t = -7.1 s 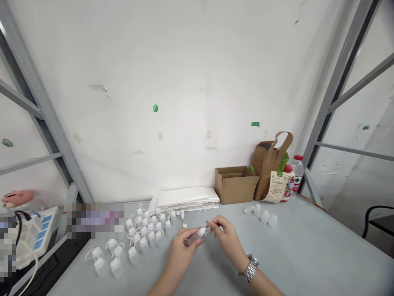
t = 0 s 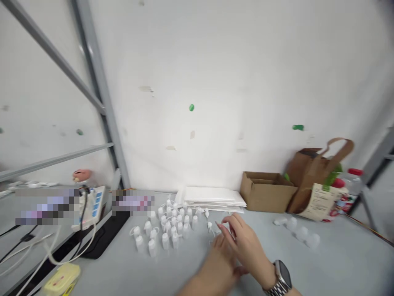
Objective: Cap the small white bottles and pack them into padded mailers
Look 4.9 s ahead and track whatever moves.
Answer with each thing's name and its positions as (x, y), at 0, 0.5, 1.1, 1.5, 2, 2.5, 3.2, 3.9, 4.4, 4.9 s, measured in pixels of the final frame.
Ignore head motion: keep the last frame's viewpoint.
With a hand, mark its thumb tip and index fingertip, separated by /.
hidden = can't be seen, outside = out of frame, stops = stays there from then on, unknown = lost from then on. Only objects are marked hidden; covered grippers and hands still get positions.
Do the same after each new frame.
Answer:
small white dropper bottle: (313, 241) (313, 241) (318, 242) (232, 250) (222, 226) (228, 237) (230, 237) (229, 235) stops
thin white cap tether: hidden hidden hidden (225, 234) (229, 236) (231, 234) (233, 233) (232, 229) (231, 229) (232, 225)
left hand: (251, 272)/(245, 240) (237, 254)/(238, 241) (236, 250)/(240, 237) (235, 260)/(237, 243) (229, 223)/(226, 226) (237, 239)/(234, 240) (235, 243)/(232, 240) (233, 241)/(229, 225) (229, 235)/(227, 227) (229, 238)/(228, 229)
right hand: (222, 225)/(222, 225) (313, 234)/(329, 233) (309, 236)/(310, 241) (236, 244)/(234, 250) (234, 240)/(230, 238) (232, 228)/(234, 234) (234, 231)/(235, 235) (236, 231)/(233, 231) (234, 232)/(231, 231) (237, 231)/(235, 228)

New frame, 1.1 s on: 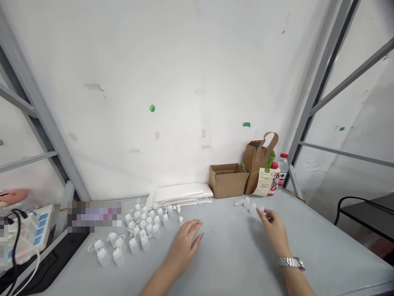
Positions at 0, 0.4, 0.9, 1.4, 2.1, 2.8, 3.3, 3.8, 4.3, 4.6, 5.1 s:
small white dropper bottle: (260, 212) (198, 236) (189, 217) (194, 226) (196, 226) (195, 224) (193, 222) (194, 223) stops
thin white cap tether: hidden (191, 224) (197, 224) (197, 223) (198, 221) (197, 218) (196, 218) (197, 215) (197, 225) stops
left hand: (201, 235)/(205, 223) (200, 243)/(202, 229) (194, 214)/(193, 217) (200, 226)/(200, 227) (200, 230)/(198, 228) (198, 228)/(196, 215) (194, 224)/(194, 217) (195, 226)/(195, 219) stops
right hand: (254, 209)/(257, 213) (200, 230)/(199, 235) (201, 227)/(198, 227) (198, 217)/(200, 222) (198, 220)/(200, 222) (199, 219)/(198, 220) (198, 220)/(197, 220) (200, 219)/(200, 216) (199, 221)/(195, 221) (199, 221)/(197, 222) (199, 222)/(198, 224)

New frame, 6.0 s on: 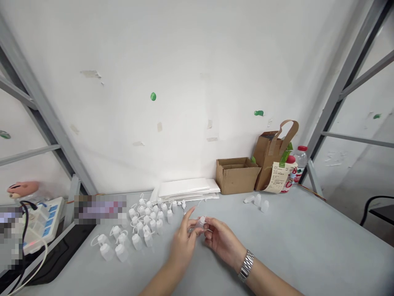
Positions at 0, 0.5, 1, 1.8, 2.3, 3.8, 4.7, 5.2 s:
small white dropper bottle: (200, 224) (202, 223) (194, 217) (199, 223) (197, 225) (198, 222) (207, 214) (203, 217)
thin white cap tether: (205, 229) (202, 228) (197, 222) (204, 218) (202, 219) (201, 217) (210, 208) (205, 209)
left hand: (198, 227)/(195, 208) (200, 226)/(201, 213) (197, 217)/(194, 214) (197, 220)/(202, 217) (193, 220)/(198, 218) (198, 218)/(194, 208) (189, 220)/(191, 218) (187, 219)/(191, 217)
right hand: (206, 218)/(204, 221) (206, 218)/(206, 222) (197, 226)/(197, 224) (197, 231)/(197, 231) (193, 235)/(199, 237) (195, 231)/(195, 226) (204, 218)/(205, 220) (203, 218)/(201, 222)

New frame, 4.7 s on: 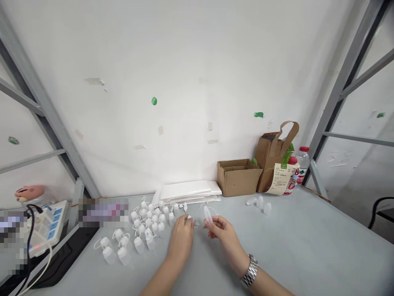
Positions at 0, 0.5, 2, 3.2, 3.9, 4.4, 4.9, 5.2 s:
small white dropper bottle: (208, 216) (204, 219) (202, 224) (201, 224) (200, 229) (206, 220) (207, 218) (203, 224)
white nozzle cap: (189, 218) (190, 221) (194, 218) (194, 219) (195, 222) (199, 214) (200, 213) (196, 219)
thin white cap tether: (212, 210) (207, 211) (192, 232) (193, 232) (194, 235) (196, 227) (194, 224) (190, 224)
left hand: (190, 222)/(193, 220) (189, 222)/(193, 220) (193, 215)/(194, 212) (194, 216)/(193, 213) (196, 216)/(194, 210) (200, 223)/(200, 227) (196, 215)/(198, 216) (193, 212)/(197, 215)
right hand: (205, 220)/(206, 223) (204, 221)/(203, 224) (206, 229)/(199, 220) (202, 224)/(204, 230) (204, 224)/(201, 237) (206, 220)/(207, 226) (207, 220)/(207, 223) (203, 228)/(204, 227)

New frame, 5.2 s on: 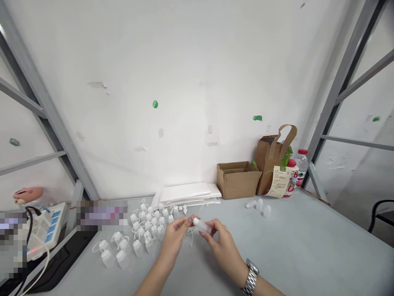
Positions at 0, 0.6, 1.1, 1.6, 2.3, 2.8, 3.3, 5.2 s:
small white dropper bottle: (203, 227) (203, 228) (202, 228) (202, 228) (203, 230) (201, 228) (201, 228) (164, 248)
white nozzle cap: (196, 221) (195, 222) (195, 222) (195, 222) (195, 225) (195, 222) (196, 221) (164, 242)
left hand: (193, 214)/(197, 218) (185, 216)/(188, 212) (188, 216)/(193, 216) (189, 216)/(194, 216) (193, 218)/(198, 220) (189, 214)/(193, 217) (188, 213)/(196, 216) unknown
right hand: (203, 231)/(204, 230) (203, 232)/(204, 230) (203, 233)/(203, 230) (205, 234)/(203, 230) (204, 233)/(203, 233) (202, 232)/(203, 235) (201, 234)/(203, 237) (188, 211)/(183, 209)

